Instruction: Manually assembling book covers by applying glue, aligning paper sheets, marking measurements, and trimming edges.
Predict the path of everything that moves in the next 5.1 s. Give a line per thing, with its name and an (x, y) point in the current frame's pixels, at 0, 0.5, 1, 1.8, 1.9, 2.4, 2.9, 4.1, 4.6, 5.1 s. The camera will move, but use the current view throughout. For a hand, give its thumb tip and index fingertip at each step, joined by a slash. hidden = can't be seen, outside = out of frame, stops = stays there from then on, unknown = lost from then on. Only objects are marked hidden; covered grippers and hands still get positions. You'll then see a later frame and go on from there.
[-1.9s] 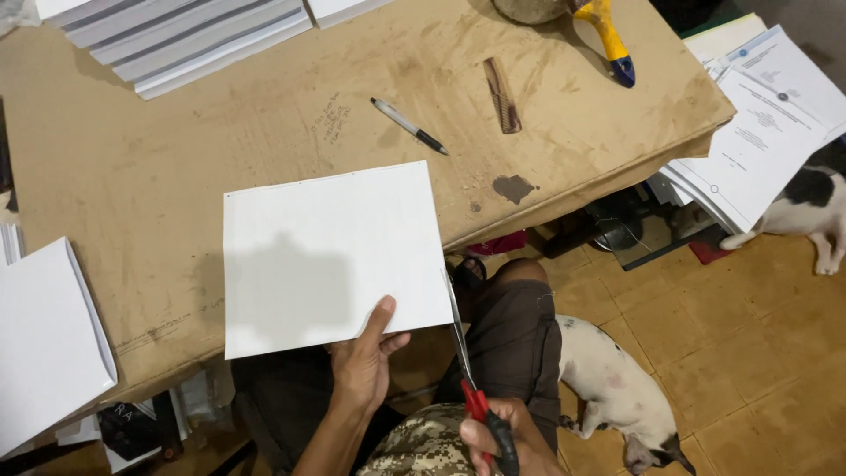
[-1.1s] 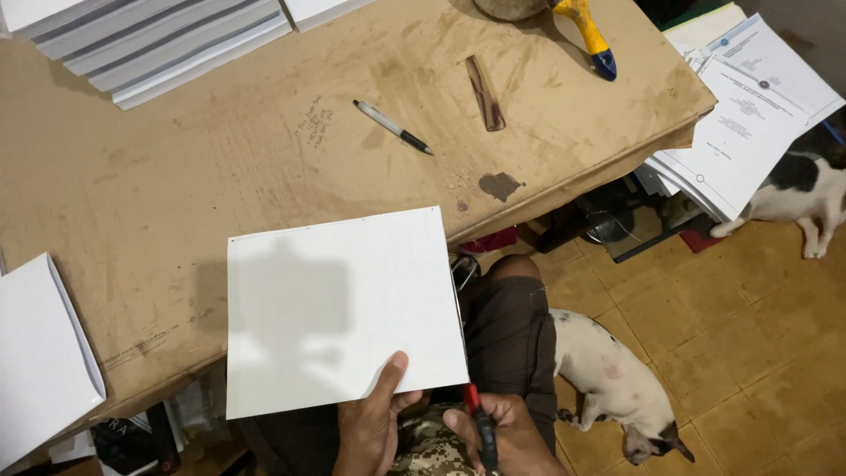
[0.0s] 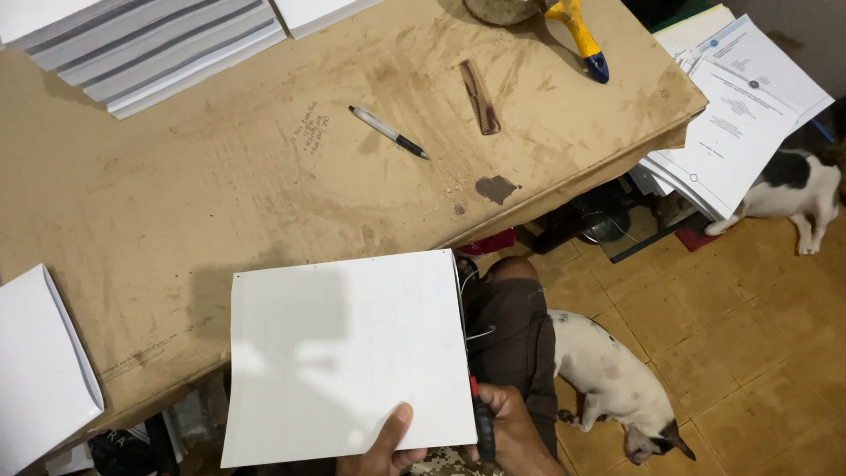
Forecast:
white bound paper block: (348, 357) (348, 357) (348, 363) (337, 311) (336, 305) (332, 287) (330, 274) stops
red and black scissors: (473, 383) (474, 383) (471, 381) (471, 372) (491, 362) (514, 343) (479, 389) (473, 379) stops
left hand: (410, 410)/(374, 382) (409, 410)/(368, 381) (408, 413)/(383, 388) (397, 352)/(396, 343) (394, 348)/(382, 325) (389, 343)/(387, 324) (429, 317)/(415, 302) (440, 320)/(418, 301) stops
right hand: (450, 409)/(444, 410) (467, 416)/(445, 412) (447, 406)/(440, 400) (448, 398)/(462, 415) (465, 393)/(484, 412) (485, 377)/(489, 371) (484, 427)/(476, 439) (470, 416)/(479, 453) (461, 422)/(475, 436) (455, 417)/(478, 435)

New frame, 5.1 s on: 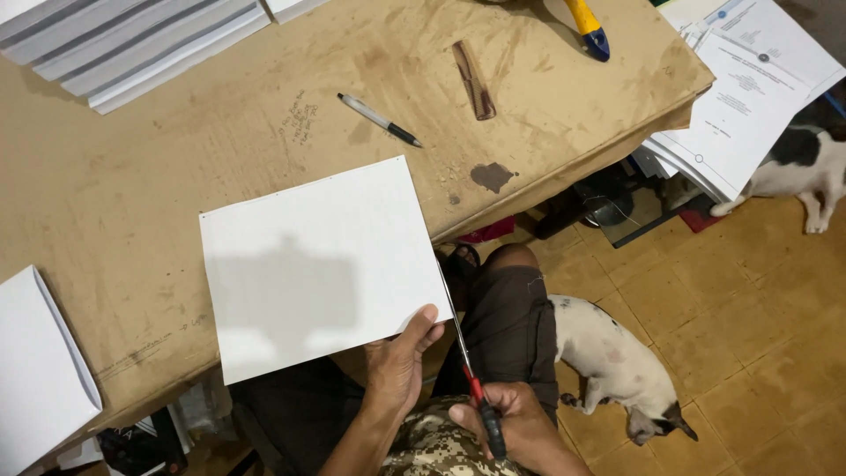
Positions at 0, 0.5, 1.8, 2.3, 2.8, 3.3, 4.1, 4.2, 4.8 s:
white bound paper block: (321, 267) (323, 267) (242, 212) (240, 209) (180, 265) (88, 337) stops
red and black scissors: (469, 373) (470, 368) (563, 79) (546, 99) stops
folded white paper sheet: (40, 365) (40, 365) (40, 365) (39, 369) (30, 371) outside (294, 35) (319, 39) (311, 160)
black and white pen: (379, 120) (379, 120) (379, 120) (379, 120) (379, 120) (400, 95) (427, 93) (430, 93) (450, 91)
left hand: (433, 309)/(408, 286) (431, 305)/(406, 283) (252, 289)/(217, 243) (36, 465)/outside (5, 469)/outside outside (182, 372)/(98, 295) (217, 355)/(157, 308) (231, 355)/(155, 329)
right hand: (453, 406)/(475, 423) (454, 400)/(474, 415) (569, 103)/(582, 93) (297, 182)/(309, 166) (196, 205)/(222, 155) (401, 93)/(405, 92) (356, 154)/(361, 163) (367, 160)/(359, 138) (363, 192)/(400, 194)

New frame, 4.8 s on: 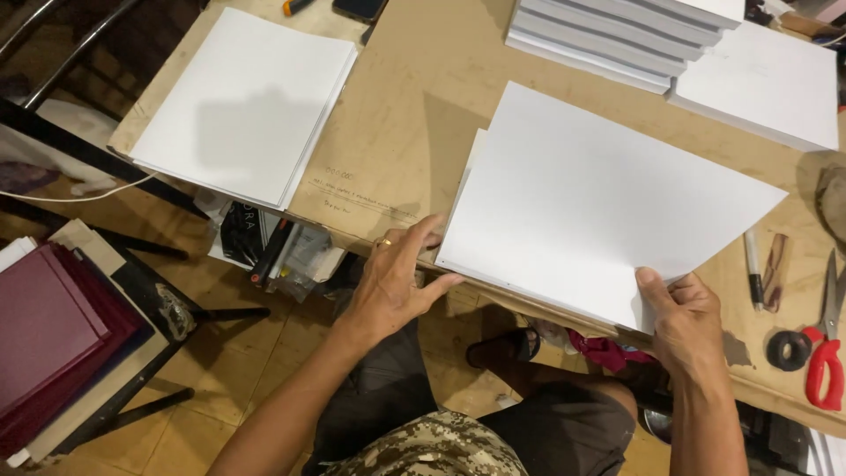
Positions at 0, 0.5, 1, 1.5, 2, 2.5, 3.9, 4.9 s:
folded white paper sheet: (601, 205) (586, 211) (584, 211) (563, 224) (558, 225) (561, 227) (552, 215) (552, 215)
left hand: (460, 283)/(442, 219) (456, 275)/(450, 252) (454, 276)/(447, 254) (452, 274)/(448, 263) (454, 274)/(448, 258) (455, 276)/(449, 260) (455, 270)/(470, 272) (444, 274)/(450, 262)
right hand: (643, 271)/(677, 302) (638, 270)/(652, 291) (637, 269)/(661, 299) (632, 277)/(644, 262) (636, 284)/(649, 265) (636, 334)/(633, 324) (629, 340)/(617, 322) (640, 342)/(639, 330)

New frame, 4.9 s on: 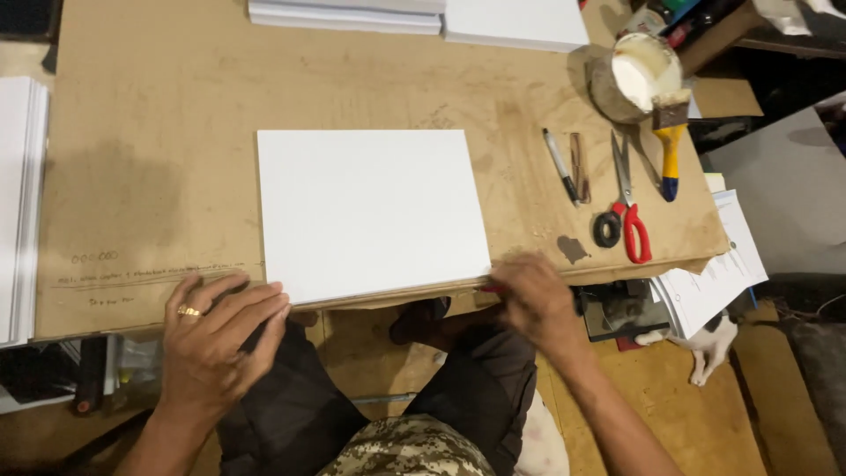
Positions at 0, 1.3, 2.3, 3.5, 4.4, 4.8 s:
folded white paper sheet: (370, 213) (370, 213) (370, 213) (370, 213) (370, 213) (382, 199)
flat brown folding stick: (580, 168) (389, 289) (411, 279) (547, 249) (559, 207) (559, 207)
left hand: (285, 312)/(283, 300) (279, 292)/(270, 216) (276, 297)/(270, 210) (277, 306)/(273, 211) (320, 298)/(313, 288) (385, 153)/(369, 127)
right hand: (500, 281)/(494, 272) (389, 314)/(388, 282) (402, 299)/(400, 262) (553, 257)/(559, 233) (507, 267)/(496, 255) (617, 236)/(627, 245)

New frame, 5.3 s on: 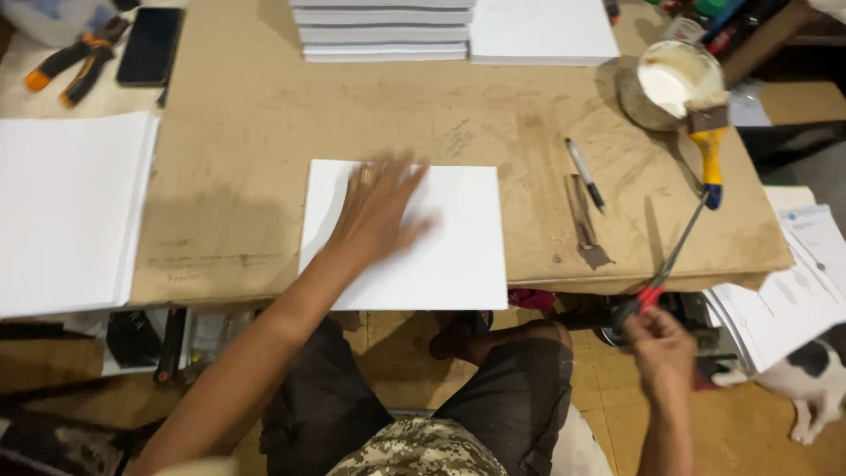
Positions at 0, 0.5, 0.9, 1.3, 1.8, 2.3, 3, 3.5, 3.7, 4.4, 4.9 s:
white bound paper block: (403, 234) (441, 239) (424, 202) (400, 246) (433, 255) (438, 269) (437, 251) (463, 255) stops
red and black scissors: (654, 288) (597, 366) (579, 381) (541, 403) (546, 419) (543, 417) (533, 423) (520, 424) (519, 417) (509, 419) (507, 418)
folded white paper sheet: (403, 234) (440, 233) hidden hidden hidden hidden hidden hidden hidden hidden hidden
left hand: (429, 227)/(424, 174) (437, 237)/(444, 223) (358, 207)/(356, 209) (372, 311)/(363, 301) (461, 337)/(451, 337) (486, 363)/(465, 322) (477, 339)/(463, 309) (517, 348)/(500, 326) (515, 349)/(502, 332) (516, 350)/(501, 332) (514, 349)/(496, 322)
right hand: (626, 316)/(632, 310) (566, 385)/(570, 384) (548, 402)/(553, 400) (516, 431)/(523, 425) (512, 435)/(522, 447) (514, 425)/(521, 438) (502, 438)/(513, 451) (520, 455)/(498, 472) (517, 449)/(499, 469) (494, 447)/(495, 459) (485, 446)/(495, 464)

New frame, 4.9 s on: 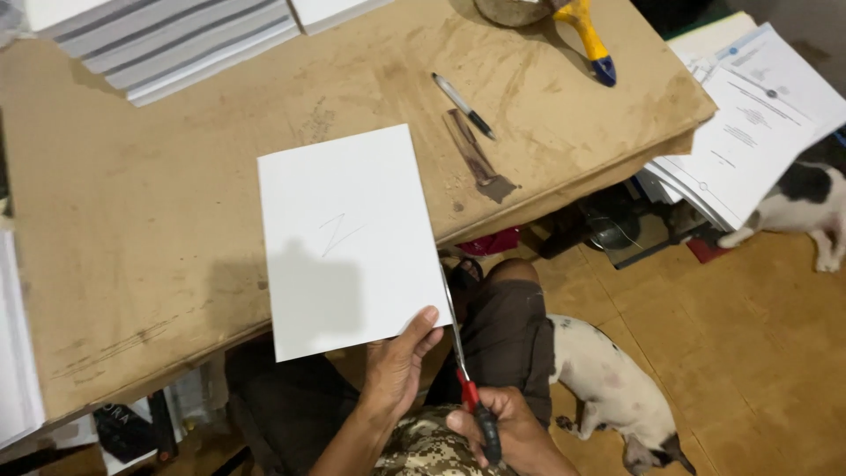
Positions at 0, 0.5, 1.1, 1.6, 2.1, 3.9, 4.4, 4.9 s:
white bound paper block: (349, 241) (346, 241) (352, 254) (359, 293) (360, 295) hidden (357, 359) (353, 352)
red and black scissors: (465, 377) (488, 394) (470, 382) (466, 384) (467, 387) (458, 379) (459, 379) (458, 392)
left hand: (433, 312)/(415, 291) (387, 316)/(383, 313) (389, 324)/(365, 299) (397, 361)/(367, 343) (402, 364)/(369, 340) unknown
right hand: (448, 414)/(465, 426) (496, 432)/(493, 454) (463, 415)/(471, 429) (438, 405)/(458, 423) (443, 414)/(459, 431) (431, 396)/(426, 394) (430, 404)/(426, 401) (439, 413)/(435, 420)

